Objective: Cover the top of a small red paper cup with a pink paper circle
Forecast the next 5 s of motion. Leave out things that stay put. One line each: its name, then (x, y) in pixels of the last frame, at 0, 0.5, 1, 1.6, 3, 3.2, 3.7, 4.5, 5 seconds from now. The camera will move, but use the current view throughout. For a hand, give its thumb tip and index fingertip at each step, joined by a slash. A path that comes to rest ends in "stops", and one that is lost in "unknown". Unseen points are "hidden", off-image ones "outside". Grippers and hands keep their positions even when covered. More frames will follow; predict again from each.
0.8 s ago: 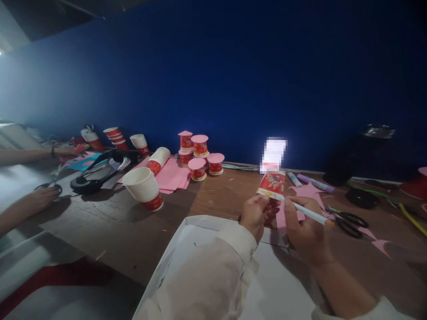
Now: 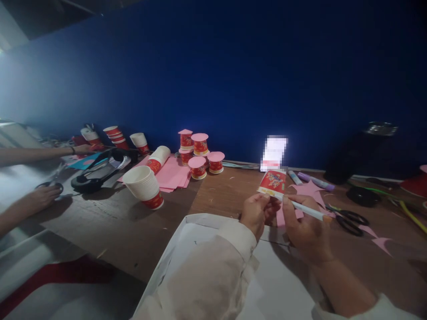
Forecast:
small red patterned paper cup: (273, 183) (273, 182) (273, 182) (274, 183) (272, 183) (272, 183) (275, 182) (284, 186) (268, 179)
white marker with orange end: (307, 210) (318, 209) (313, 208) (314, 207) (313, 206) (306, 206) (309, 199) (307, 204) (303, 208)
left hand: (275, 190)/(272, 197) (274, 189)/(272, 196) (275, 189)/(273, 198) (273, 190)/(274, 196) (268, 193)/(273, 193) (267, 193)/(272, 193) (266, 193)/(270, 194) (284, 195)/(281, 201) (271, 188)/(269, 195)
right hand: (287, 199)/(285, 199) (293, 197)/(292, 196) (291, 198)/(289, 197) (291, 197)/(290, 197) (290, 196)/(291, 196) (287, 198)/(283, 197) (293, 189)/(299, 186) (291, 188)/(289, 189) (288, 202)/(281, 192)

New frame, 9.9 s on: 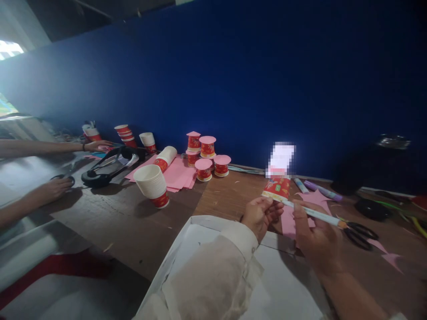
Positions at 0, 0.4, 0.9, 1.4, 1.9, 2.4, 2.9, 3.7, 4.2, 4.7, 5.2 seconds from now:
small red patterned paper cup: (278, 188) (278, 188) (281, 189) (281, 189) (277, 188) (280, 189) (281, 188) (283, 186) (284, 185) (304, 195) (302, 196)
white marker with orange end: (316, 213) (327, 215) (322, 215) (320, 215) (325, 216) (322, 214) (321, 213) (313, 207) (316, 211) (281, 202) (334, 221)
left hand: (272, 198)/(274, 201) (270, 198)/(273, 200) (273, 198)/(277, 201) (274, 198)/(276, 201) (269, 197)/(272, 197) (272, 197)/(273, 199) (271, 198)/(274, 199) (270, 196)/(271, 196) (287, 199)/(284, 201) (299, 215)/(302, 218) (283, 199)/(280, 204)
right hand: (297, 206)/(295, 203) (306, 205)/(301, 201) (300, 208)/(298, 199) (299, 207)/(297, 200) (303, 207)/(299, 203) (301, 206)/(297, 202) (301, 206)/(296, 201) (299, 196)/(300, 197) (295, 201)/(298, 198) (290, 208)/(295, 210) (298, 205)/(304, 205)

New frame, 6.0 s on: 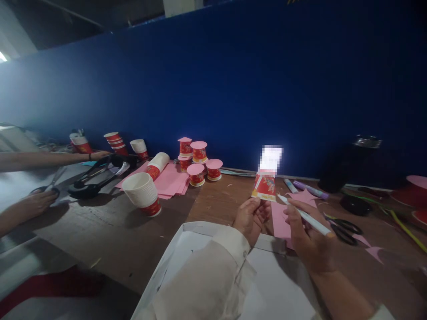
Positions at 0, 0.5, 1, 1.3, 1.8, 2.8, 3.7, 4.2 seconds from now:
small red patterned paper cup: (265, 185) (268, 188) (269, 187) (270, 188) (271, 190) (271, 190) (276, 189) (278, 190)
white marker with orange end: (306, 216) (300, 219) (300, 219) (301, 219) (300, 221) (301, 220) (314, 214) (320, 219)
left hand: (261, 197)/(261, 199) (265, 196)/(264, 201) (266, 196)/(265, 202) (267, 197)/(266, 202) (272, 200)/(269, 206) (273, 198)/(269, 205) (263, 199)/(264, 199) (260, 198)/(263, 199)
right hand: (289, 209)/(286, 200) (282, 209)/(282, 205) (282, 208)/(281, 204) (284, 209)/(283, 204) (281, 209)/(280, 203) (281, 208)/(280, 203) (287, 198)/(289, 200) (285, 200)/(293, 206)

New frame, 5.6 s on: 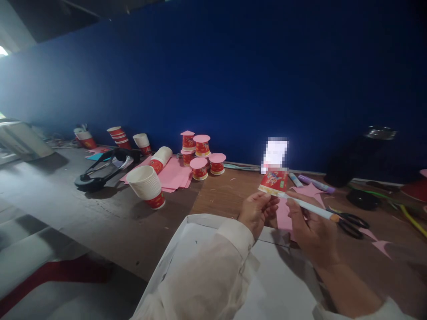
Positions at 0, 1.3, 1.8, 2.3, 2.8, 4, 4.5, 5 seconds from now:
left hand: (274, 191)/(271, 195) (278, 192)/(276, 198) (281, 194)/(278, 199) (281, 195)/(279, 199) (285, 196)/(281, 204) (279, 193)/(278, 197) (275, 190)/(274, 194) (275, 190)/(274, 194)

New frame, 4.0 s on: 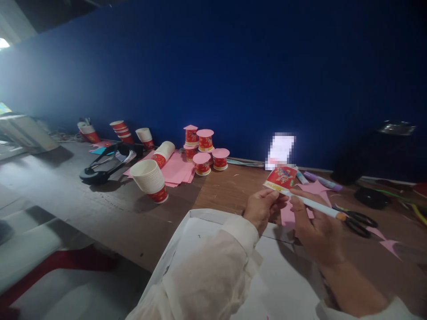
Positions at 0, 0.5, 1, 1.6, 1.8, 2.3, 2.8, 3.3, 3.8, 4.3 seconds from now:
white marker with orange end: (316, 204) (324, 205) (318, 205) (324, 205) (320, 204) (320, 203) (324, 205) (323, 204) (323, 205) (319, 204)
left hand: (285, 189)/(283, 193) (281, 186)/(279, 191) (280, 186)/(279, 191) (271, 186)/(275, 187) (270, 187)/(276, 187) (273, 186)/(276, 187) (268, 188)/(272, 188) stops
right hand: (293, 199)/(288, 192) (302, 197)/(297, 188) (295, 197)/(290, 191) (301, 196)/(296, 189) stops

